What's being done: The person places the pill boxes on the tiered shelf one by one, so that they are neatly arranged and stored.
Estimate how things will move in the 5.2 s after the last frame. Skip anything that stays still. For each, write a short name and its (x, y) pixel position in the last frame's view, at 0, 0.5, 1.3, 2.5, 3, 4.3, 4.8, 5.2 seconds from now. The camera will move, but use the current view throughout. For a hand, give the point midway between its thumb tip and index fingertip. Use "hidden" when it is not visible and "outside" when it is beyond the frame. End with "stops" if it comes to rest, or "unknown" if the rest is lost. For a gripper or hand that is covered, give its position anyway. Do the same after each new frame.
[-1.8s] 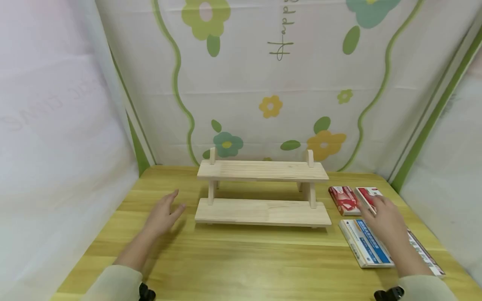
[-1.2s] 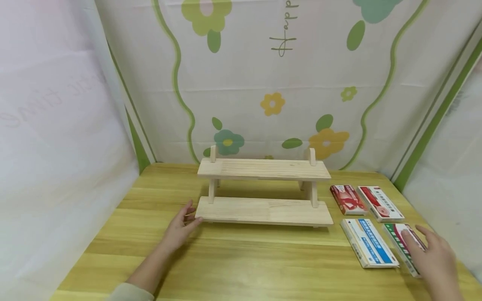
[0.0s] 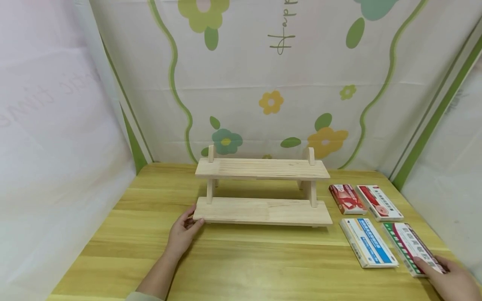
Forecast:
white, green and magenta pill box: (413, 248) (416, 246) (407, 223) (298, 174) (264, 161) (233, 166) stops
right hand: (435, 264) (440, 257) (441, 229) (324, 167) (285, 154) (250, 159) (255, 153) (272, 154)

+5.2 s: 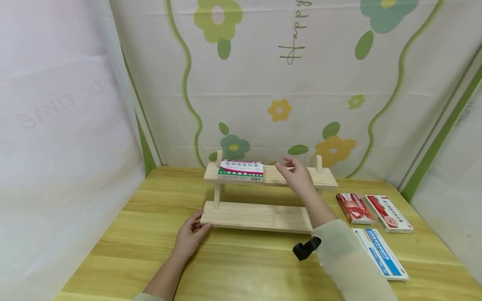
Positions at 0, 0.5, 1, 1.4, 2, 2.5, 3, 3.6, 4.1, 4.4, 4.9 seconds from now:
white and blue pill box: (380, 253) (380, 253) (380, 253) (380, 253) (380, 253) (380, 253) (383, 261) (381, 259) (382, 255) (382, 248) (374, 222)
right hand: (280, 160) (317, 171) (347, 187) (370, 207) (392, 240) (397, 259) (394, 267) (396, 266) (401, 259) (403, 250) (396, 226)

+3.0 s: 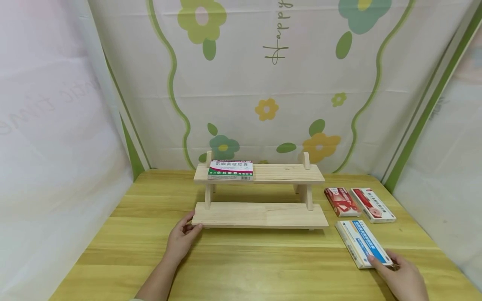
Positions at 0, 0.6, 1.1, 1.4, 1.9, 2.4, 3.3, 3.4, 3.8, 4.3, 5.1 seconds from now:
white and blue pill box: (364, 243) (364, 243) (365, 240) (366, 233) (357, 210) (339, 190) (294, 167) (292, 167) (285, 166) (282, 166) (280, 168)
right hand: (380, 255) (382, 255) (386, 247) (388, 239) (380, 216) (360, 194) (315, 160) (312, 159) (304, 158) (299, 156) (296, 158)

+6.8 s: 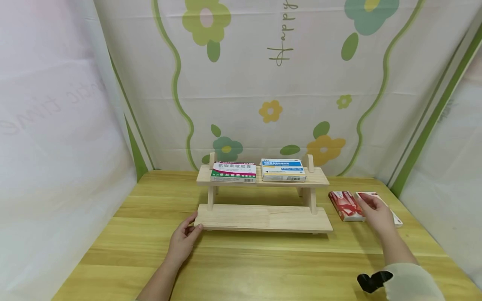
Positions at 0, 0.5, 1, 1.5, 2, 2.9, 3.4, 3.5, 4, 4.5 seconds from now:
red pill box: (346, 206) (346, 206) (347, 206) (347, 205) (348, 205) (346, 203) (349, 193) (350, 190) (350, 173) (318, 168)
right hand: (363, 197) (369, 208) (364, 210) (363, 211) (362, 210) (359, 205) (365, 197) (365, 193) (368, 178) (338, 170)

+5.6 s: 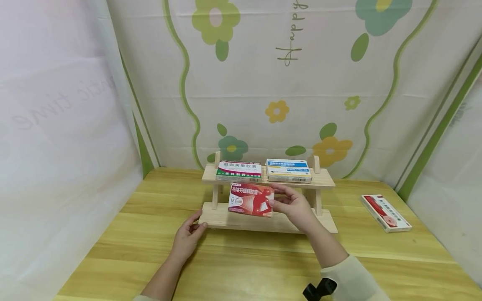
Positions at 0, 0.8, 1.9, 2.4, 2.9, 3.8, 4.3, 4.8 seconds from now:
red pill box: (251, 200) (238, 212) stops
right hand: (270, 194) (254, 206) (263, 203) (295, 199) (333, 194) (404, 203) (408, 216) (406, 221)

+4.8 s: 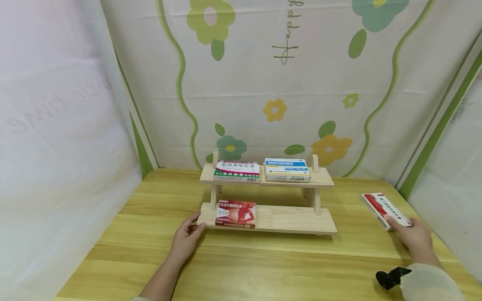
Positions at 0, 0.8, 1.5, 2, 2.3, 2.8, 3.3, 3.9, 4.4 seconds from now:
white pill box with red stripe: (386, 211) (387, 209) (383, 201) (376, 188) (367, 183) (338, 188) (309, 205) (290, 214) (288, 213)
right hand: (407, 220) (404, 217) (404, 208) (396, 197) (390, 191) (365, 196) (332, 207) (311, 213) (307, 211)

